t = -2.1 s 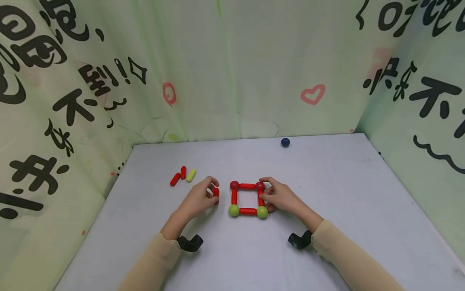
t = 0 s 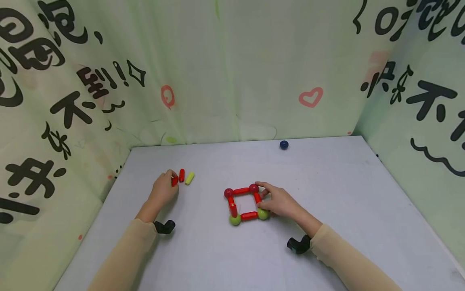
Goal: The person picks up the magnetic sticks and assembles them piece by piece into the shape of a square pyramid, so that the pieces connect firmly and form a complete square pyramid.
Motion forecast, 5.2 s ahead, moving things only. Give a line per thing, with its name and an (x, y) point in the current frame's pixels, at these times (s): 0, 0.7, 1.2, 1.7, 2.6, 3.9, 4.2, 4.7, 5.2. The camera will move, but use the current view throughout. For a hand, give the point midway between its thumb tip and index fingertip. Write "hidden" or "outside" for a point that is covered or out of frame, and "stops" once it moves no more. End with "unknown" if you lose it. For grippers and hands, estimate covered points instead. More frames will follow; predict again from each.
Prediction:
red magnetic stick: (234, 210) (246, 214) (248, 213) (256, 212) (261, 211) stops
red magnetic stick: (174, 182) (183, 189) (211, 187) (229, 197) (235, 205) (234, 209) stops
red magnetic stick: (182, 175) (182, 175) (182, 175) (182, 175) (182, 175) (182, 174) (182, 173) (190, 173) (221, 174)
left hand: (183, 180) (192, 188) (219, 185) (236, 194) (242, 204) (191, 169) (192, 170) (198, 171) (229, 172)

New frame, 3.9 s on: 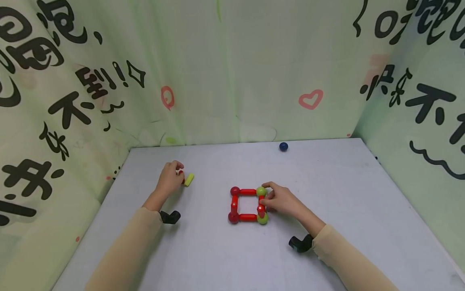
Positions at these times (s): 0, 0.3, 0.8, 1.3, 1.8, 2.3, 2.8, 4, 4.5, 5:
square frame of red magnetic sticks and balls: (248, 205) (247, 205) (246, 206) (247, 206) (247, 206) (245, 206) (238, 193) (247, 199) stops
red magnetic stick: (261, 211) (261, 211) (261, 211) (261, 211) (261, 211) (260, 210) (256, 186) (259, 181) stops
red magnetic stick: (234, 209) (234, 209) (234, 209) (234, 209) (234, 209) (233, 213) (240, 201) (262, 203) stops
red magnetic stick: (182, 175) (182, 174) (189, 174) (221, 176) (232, 185) (229, 188) (219, 186) (234, 203) stops
yellow-green magnetic stick: (189, 179) (189, 179) (189, 179) (189, 179) (189, 179) (189, 179) (189, 179) (194, 178) (209, 187) (224, 178)
left hand: (191, 170) (191, 171) (198, 172) (228, 173) (240, 183) (239, 192) (231, 191) (202, 174) (215, 186) (230, 180)

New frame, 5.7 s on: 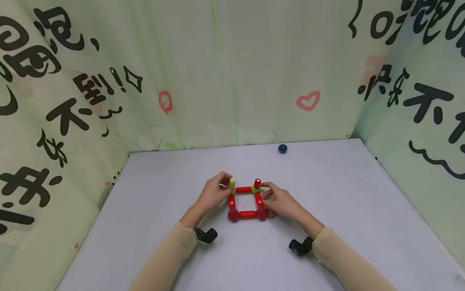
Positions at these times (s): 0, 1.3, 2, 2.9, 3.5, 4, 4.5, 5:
dark blue magnetic ball: (283, 149) (283, 149) (283, 149) (283, 149) (283, 149) (283, 149) (286, 157) (270, 172)
left hand: (238, 184) (244, 206) (243, 196) (243, 188) (244, 191) stops
right hand: (266, 193) (263, 205) (264, 196) (260, 187) (261, 188) (282, 163) (291, 154) (271, 172)

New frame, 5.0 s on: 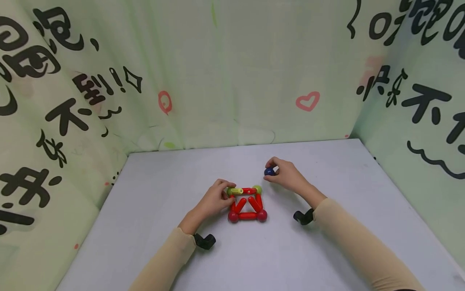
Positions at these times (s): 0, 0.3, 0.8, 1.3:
dark blue magnetic ball: (270, 172) (253, 182) (245, 192) (245, 193)
left hand: (242, 192) (243, 193) (244, 192) (251, 193)
right hand: (271, 172) (255, 183) (254, 191) (253, 193)

